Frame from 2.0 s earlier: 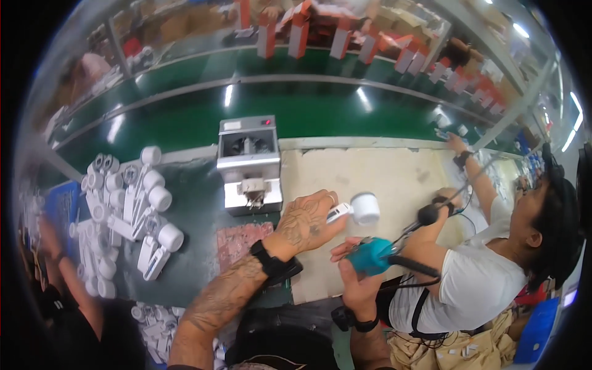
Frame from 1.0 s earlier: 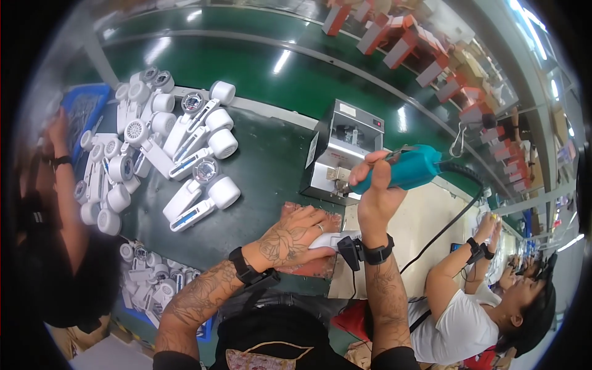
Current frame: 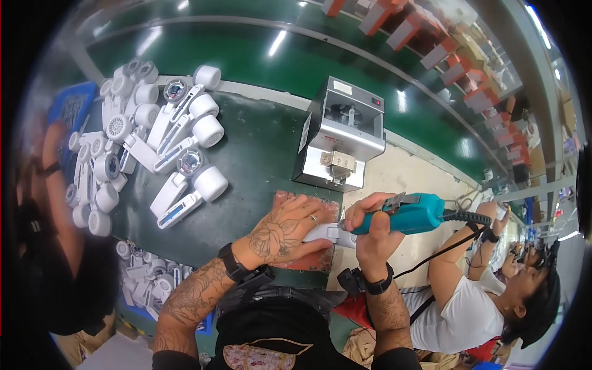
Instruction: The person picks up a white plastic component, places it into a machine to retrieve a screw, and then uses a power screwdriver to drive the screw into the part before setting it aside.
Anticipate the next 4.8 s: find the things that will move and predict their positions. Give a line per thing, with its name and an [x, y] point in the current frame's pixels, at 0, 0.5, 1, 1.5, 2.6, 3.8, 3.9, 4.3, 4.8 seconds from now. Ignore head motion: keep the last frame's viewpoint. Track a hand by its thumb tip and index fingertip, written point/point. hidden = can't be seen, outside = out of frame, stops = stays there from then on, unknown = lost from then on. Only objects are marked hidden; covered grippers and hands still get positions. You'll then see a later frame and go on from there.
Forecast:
teal power screwdriver: [400, 216] [391, 204] [396, 157] [404, 239] [447, 304] [391, 190] stops
white handheld fan: [327, 234] [328, 234] [328, 233] [327, 231] [323, 255] hidden hidden hidden hidden
left hand: [325, 245]/[328, 215] [325, 242]/[326, 211] [330, 242]/[334, 211] [325, 237]/[329, 219] [306, 265]/[309, 249] [278, 138]/[287, 128] [302, 139]/[311, 130] [284, 139]/[293, 131] [291, 139]/[300, 131]
right hand: [382, 217]/[366, 202] [369, 198]/[359, 197] [377, 144]/[365, 146] [395, 242]/[377, 218] [469, 291]/[454, 264] [407, 185]/[403, 178] [423, 209]/[416, 201] [425, 207]/[418, 197] outside

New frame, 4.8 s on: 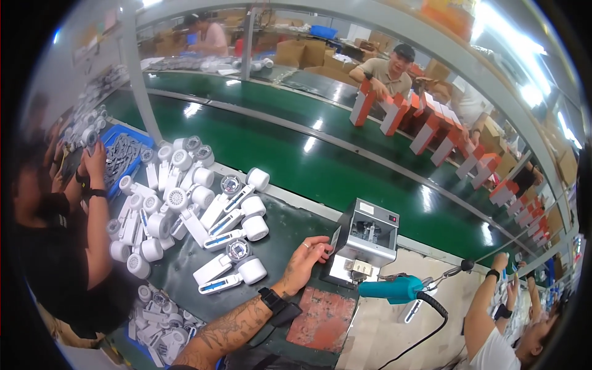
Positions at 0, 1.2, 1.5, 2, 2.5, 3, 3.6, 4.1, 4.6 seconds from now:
right hand: outside outside outside outside outside outside outside [412, 369]/outside [347, 335]/[370, 314]

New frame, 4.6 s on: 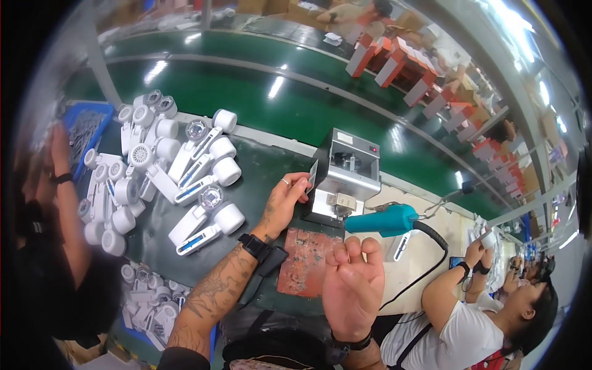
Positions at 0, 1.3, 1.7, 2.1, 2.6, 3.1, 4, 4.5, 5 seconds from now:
teal power screwdriver: [383, 221] [371, 224] [420, 280] [435, 294] [416, 264] [416, 264] [411, 263] [413, 262] [426, 238]
white handheld fan: [404, 242] [404, 242] [404, 242] [399, 231] [347, 261] [342, 266] [340, 268] [339, 271] [340, 265]
left hand: [302, 182]/[309, 177] [288, 184]/[287, 182] [407, 242]/[397, 223] [402, 239]/[393, 224] [346, 270]/[343, 258] [340, 275]/[343, 259] [342, 276]/[340, 259] [342, 277]/[335, 265] [338, 270]/[337, 255]
right hand: [347, 276]/[369, 248] [350, 232]/[354, 218] [393, 281]/[403, 264] [411, 290]/[422, 276] [393, 264]/[396, 248] [410, 272]/[387, 249] [401, 268]/[381, 246] [401, 267]/[381, 244] [422, 238]/[397, 222]

